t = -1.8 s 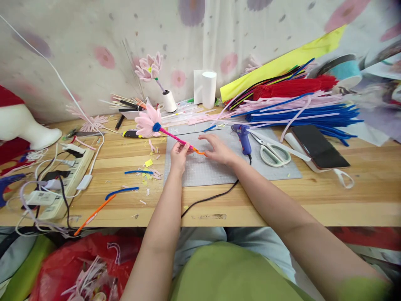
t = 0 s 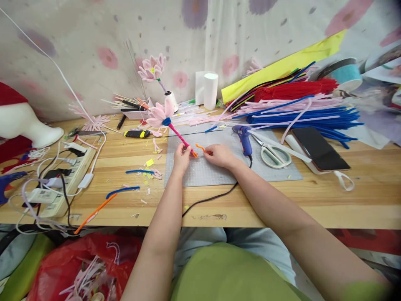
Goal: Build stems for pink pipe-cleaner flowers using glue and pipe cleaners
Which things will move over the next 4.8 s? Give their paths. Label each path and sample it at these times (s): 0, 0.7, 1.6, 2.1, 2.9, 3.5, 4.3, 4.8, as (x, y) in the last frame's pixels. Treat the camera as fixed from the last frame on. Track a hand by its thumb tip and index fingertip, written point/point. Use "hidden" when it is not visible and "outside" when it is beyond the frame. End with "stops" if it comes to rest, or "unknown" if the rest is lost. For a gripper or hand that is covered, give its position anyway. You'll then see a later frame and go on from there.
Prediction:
pink pipe-cleaner flower with blue base and magenta stem: (167, 122) (162, 122) (160, 126) (160, 127) stops
short orange pipe cleaner: (202, 149) (204, 149) (212, 152) stops
blue hot glue gun: (244, 137) (244, 137) (244, 135) (222, 144) (217, 148) stops
right hand: (205, 154)/(206, 157) (206, 149)/(210, 153) (235, 144)/(242, 140) (216, 149)/(220, 155) (210, 154)/(216, 157) stops

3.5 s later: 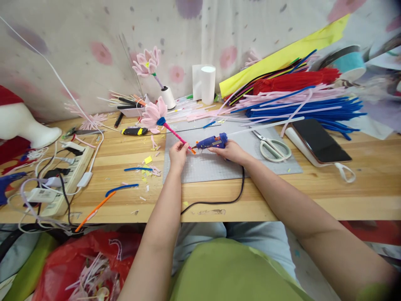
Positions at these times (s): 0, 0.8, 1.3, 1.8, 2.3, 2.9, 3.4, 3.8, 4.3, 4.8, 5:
short orange pipe cleaner: (211, 148) (211, 148) (211, 148) (211, 148) (211, 148) (210, 148) (200, 141) (200, 142) (196, 150) stops
blue hot glue gun: (215, 142) (215, 143) (214, 142) (216, 142) (238, 126) (235, 131) stops
right hand: (208, 149)/(213, 152) (209, 149)/(213, 151) (209, 150)/(212, 151) (209, 149)/(213, 151) (230, 130)/(233, 133) (220, 147)/(226, 147) (202, 143)/(197, 144) (202, 140)/(199, 147) (201, 148)/(197, 151) stops

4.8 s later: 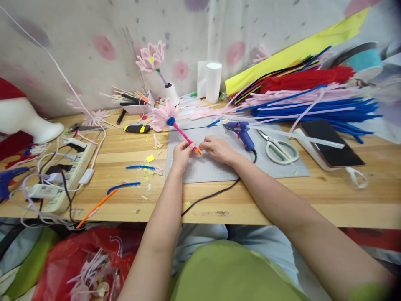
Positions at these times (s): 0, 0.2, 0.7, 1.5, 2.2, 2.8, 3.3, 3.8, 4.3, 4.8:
pink pipe-cleaner flower with blue base and magenta stem: (171, 121) (170, 122) (171, 119) (166, 123) (161, 133) (162, 137) (159, 144) (157, 146) (159, 149) (152, 154)
short orange pipe cleaner: (199, 150) (199, 149) (201, 151) (200, 148) (199, 145) (202, 141) (204, 130) (202, 123) (202, 133) (197, 135)
left hand: (197, 143)/(194, 146) (197, 143)/(194, 146) (198, 144)/(195, 146) (198, 145)/(196, 146) (193, 140)/(192, 144) (202, 142)/(198, 139) (201, 140)/(197, 143) (200, 140)/(202, 136) (200, 136)/(199, 136) (193, 135)/(192, 137)
right hand: (204, 148)/(201, 152) (204, 149)/(202, 152) (202, 149)/(202, 153) (198, 151)/(200, 153) (200, 148)/(201, 147) (204, 139)/(205, 143) (205, 137)/(206, 141) (204, 136)/(206, 141) (203, 139)/(199, 129) (200, 141)/(201, 145)

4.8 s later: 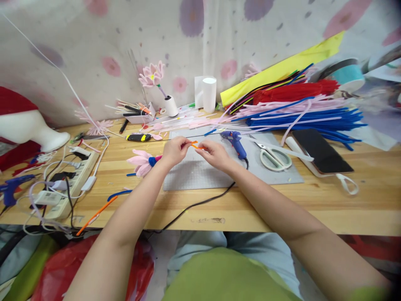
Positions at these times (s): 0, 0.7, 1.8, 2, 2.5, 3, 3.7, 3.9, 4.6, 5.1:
pink pipe-cleaner flower with blue base and magenta stem: (152, 161) (154, 161) (149, 159) (150, 164) (148, 163) (147, 161) (148, 167) (146, 161) (146, 167) (144, 160)
left hand: (190, 144)/(190, 145) (194, 146)/(192, 148) (192, 149)/(192, 150) (190, 148)/(189, 150) (189, 149)/(188, 150) (189, 150)/(188, 151) (188, 148)/(186, 151) (189, 151)/(188, 153) (187, 149)/(185, 151) (190, 154)/(189, 156)
right hand: (196, 149)/(198, 153) (194, 147)/(195, 150) (198, 136)/(199, 142) (195, 150)/(197, 156) (195, 145)/(198, 151) (197, 144)/(199, 149) (195, 151)/(197, 157) (196, 141)/(199, 146) (194, 149)/(196, 155) (198, 146)/(197, 149)

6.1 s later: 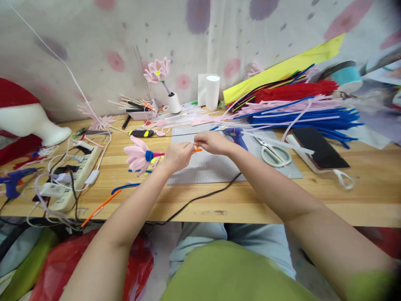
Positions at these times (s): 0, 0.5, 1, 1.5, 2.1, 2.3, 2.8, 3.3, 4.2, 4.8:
pink pipe-cleaner flower with blue base and magenta stem: (149, 156) (154, 166) (153, 168) (165, 167) (171, 164) (172, 164) (158, 170) (146, 166) (162, 171) (156, 172)
left hand: (194, 151)/(192, 153) (192, 147)/(195, 143) (192, 147)/(194, 148) (199, 149)/(198, 155) (200, 154)/(198, 157) (200, 154)/(199, 157) (203, 152)/(198, 153) (197, 153)/(198, 155) (200, 151)/(196, 151) (198, 152)/(194, 147)

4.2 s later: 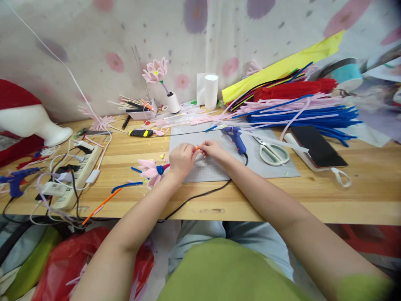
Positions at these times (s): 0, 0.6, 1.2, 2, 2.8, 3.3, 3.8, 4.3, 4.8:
pink pipe-cleaner flower with blue base and magenta stem: (160, 170) (155, 171) (158, 172) (147, 164) (149, 129) (164, 125) (159, 132) (160, 128) (166, 124)
left hand: (198, 150)/(194, 150) (197, 151)/(192, 146) (194, 150)/(196, 141) (197, 150)/(191, 145) (187, 146)/(191, 144) (182, 137)/(184, 136) (189, 142)/(185, 144) (190, 146)/(182, 144) (194, 147)/(186, 143)

